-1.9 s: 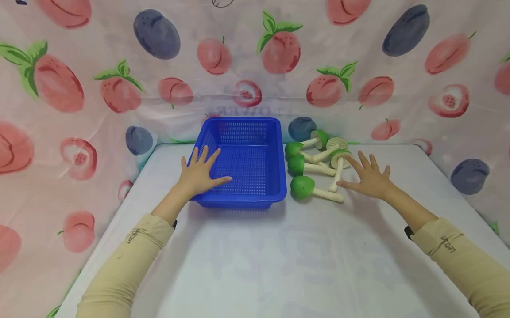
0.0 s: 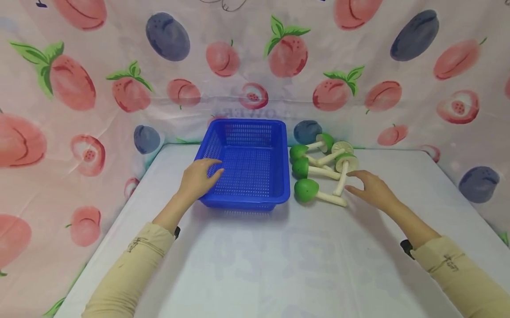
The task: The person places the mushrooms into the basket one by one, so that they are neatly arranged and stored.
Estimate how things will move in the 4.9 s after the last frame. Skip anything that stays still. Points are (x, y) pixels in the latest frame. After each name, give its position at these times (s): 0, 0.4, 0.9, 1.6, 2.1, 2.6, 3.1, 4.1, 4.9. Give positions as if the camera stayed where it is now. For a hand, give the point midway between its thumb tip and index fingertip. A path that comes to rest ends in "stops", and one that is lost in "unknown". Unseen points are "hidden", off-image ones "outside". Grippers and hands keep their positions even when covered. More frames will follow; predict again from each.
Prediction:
green-capped toy mushroom: (318, 194) (318, 194) (318, 194) (319, 192) (318, 184) (314, 173) (309, 154) (265, 123) (238, 116)
right hand: (347, 180) (334, 189) (325, 193) (324, 194) (322, 189) (318, 176) (313, 158) (274, 130) (243, 123)

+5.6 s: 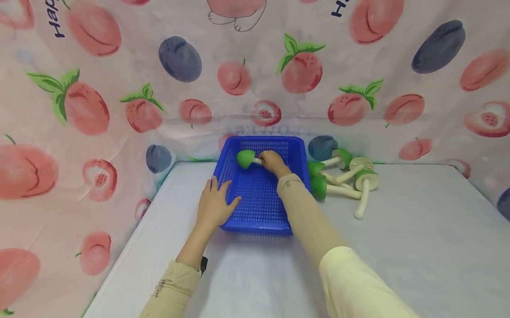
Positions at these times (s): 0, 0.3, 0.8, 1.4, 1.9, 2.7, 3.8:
right hand: (260, 160) (261, 163) (261, 164) (262, 152) (264, 139) (294, 146) (372, 170)

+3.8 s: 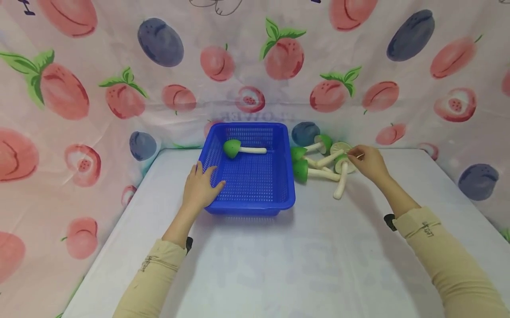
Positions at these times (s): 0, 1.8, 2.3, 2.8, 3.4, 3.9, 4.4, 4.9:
green-capped toy mushroom: (343, 173) (347, 171) (354, 151) (331, 140) (294, 125) (271, 119) (268, 114) (260, 123)
right hand: (350, 155) (346, 170) (351, 151) (330, 140) (294, 123) (274, 118) (268, 116) (262, 121)

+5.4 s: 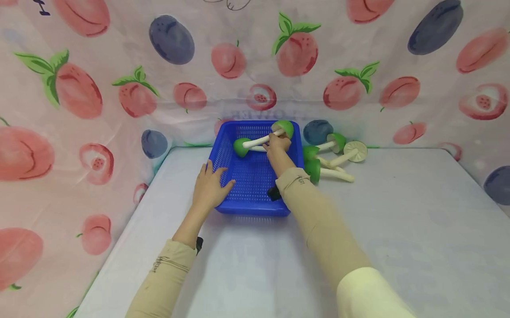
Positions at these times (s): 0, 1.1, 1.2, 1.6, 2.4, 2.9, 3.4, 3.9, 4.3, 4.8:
green-capped toy mushroom: (271, 135) (269, 158) stops
right hand: (276, 133) (270, 163) unknown

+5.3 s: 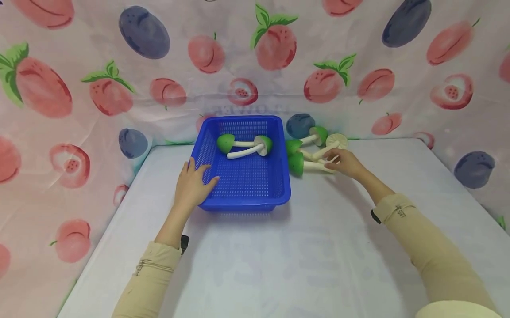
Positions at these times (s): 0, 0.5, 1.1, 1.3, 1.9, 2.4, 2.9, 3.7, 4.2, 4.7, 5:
green-capped toy mushroom: (308, 165) (308, 165) (303, 167) (302, 167) (304, 160) (309, 153) (309, 151) (299, 139) (278, 136) (256, 133) (243, 119)
right hand: (326, 161) (320, 161) (315, 166) (314, 166) (316, 162) (319, 155) (318, 150) (306, 143) (289, 140) (269, 134) (256, 124)

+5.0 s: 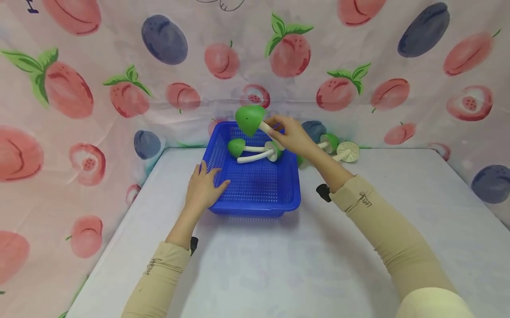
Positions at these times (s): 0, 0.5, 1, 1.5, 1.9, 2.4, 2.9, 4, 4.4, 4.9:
green-capped toy mushroom: (262, 126) (241, 126) (233, 133) (236, 143) (235, 150) (238, 161) stops
right hand: (268, 129) (246, 129) (239, 136) (243, 144) (242, 152) (246, 161) (246, 162) (242, 144) (241, 108) (265, 103)

